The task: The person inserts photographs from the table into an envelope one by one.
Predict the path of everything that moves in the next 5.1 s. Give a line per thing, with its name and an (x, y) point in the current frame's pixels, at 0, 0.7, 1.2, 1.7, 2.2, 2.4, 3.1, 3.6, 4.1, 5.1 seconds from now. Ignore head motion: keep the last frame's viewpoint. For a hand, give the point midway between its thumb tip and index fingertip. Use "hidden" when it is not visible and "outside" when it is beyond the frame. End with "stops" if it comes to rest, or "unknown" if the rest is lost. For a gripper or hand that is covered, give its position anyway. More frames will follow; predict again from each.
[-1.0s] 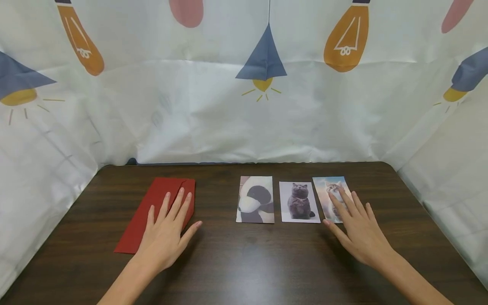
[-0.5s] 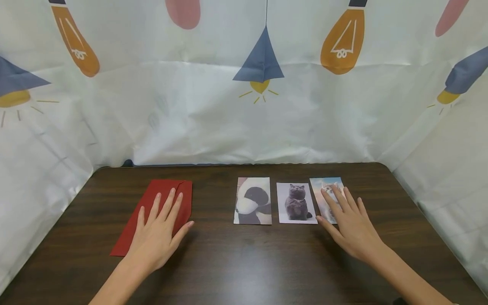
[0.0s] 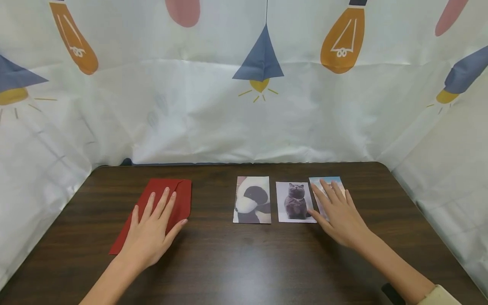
red envelope: (153, 214) (153, 214) (153, 214) (153, 214) (153, 214) (153, 214) (166, 215) (169, 216) stops
left hand: (172, 210) (162, 209) (158, 211) (155, 214) (153, 217) (153, 218) (153, 221) (151, 221) (145, 216) (148, 216)
right hand: (304, 199) (289, 191) (281, 185) (273, 180) (267, 178) (266, 177) (261, 176) stops

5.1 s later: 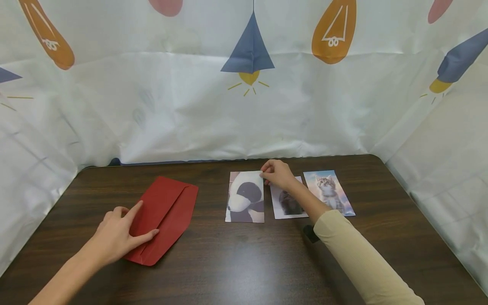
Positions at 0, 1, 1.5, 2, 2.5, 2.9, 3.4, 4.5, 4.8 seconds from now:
red envelope: (160, 218) (161, 212) (161, 209) (162, 206) (165, 203) (167, 199) (171, 195) (179, 189) (182, 188)
left hand: (138, 217) (141, 217) (140, 215) (142, 211) (146, 209) (150, 206) (155, 202) (165, 197) (168, 195)
right hand: (254, 174) (252, 173) (252, 173) (251, 172) (249, 172) (249, 171) (249, 169) (252, 166) (254, 164)

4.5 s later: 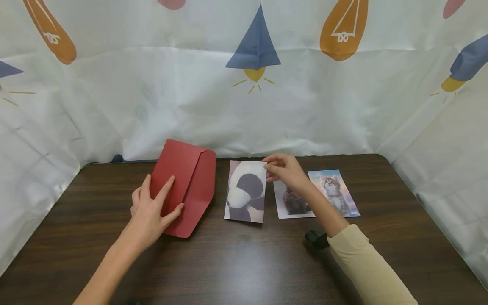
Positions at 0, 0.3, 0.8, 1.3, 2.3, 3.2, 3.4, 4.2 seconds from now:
red envelope: (181, 187) (185, 186) (192, 184) (200, 182) (211, 176) (216, 174) stops
left hand: (167, 195) (171, 193) (179, 192) (186, 190) (197, 185) (205, 183) stops

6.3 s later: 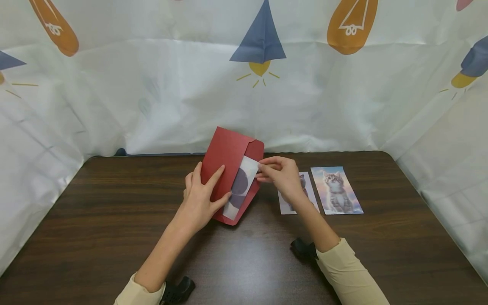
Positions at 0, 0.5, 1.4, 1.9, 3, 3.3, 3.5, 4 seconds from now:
red envelope: (230, 174) (232, 174) (237, 177) (240, 179) (238, 180) (236, 180) stops
right hand: (251, 165) (250, 165) (248, 166) (248, 166) (250, 165) (254, 163) (256, 162) (266, 157)

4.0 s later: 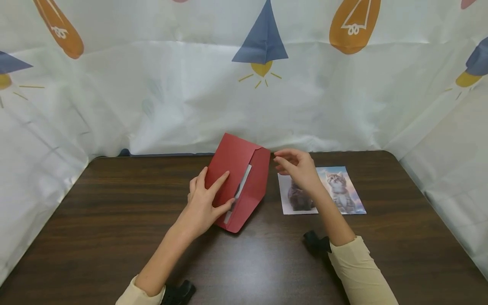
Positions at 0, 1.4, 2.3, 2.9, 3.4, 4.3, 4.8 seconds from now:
right hand: (268, 157) (292, 161) (298, 167) (301, 172) stops

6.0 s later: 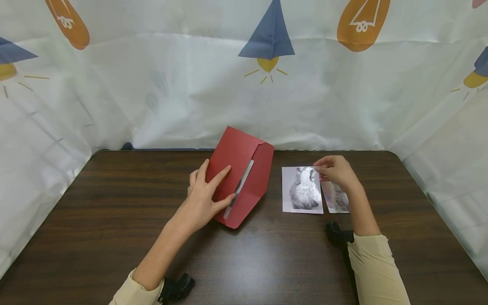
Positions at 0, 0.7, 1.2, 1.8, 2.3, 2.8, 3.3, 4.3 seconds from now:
dark gray cat photo: (302, 190) (301, 188) (299, 187) (298, 186) (295, 185) (293, 185) (291, 184) (282, 185)
right hand: (309, 168) (310, 166) (309, 165) (308, 164) (307, 163) (305, 162) (303, 162) (296, 163)

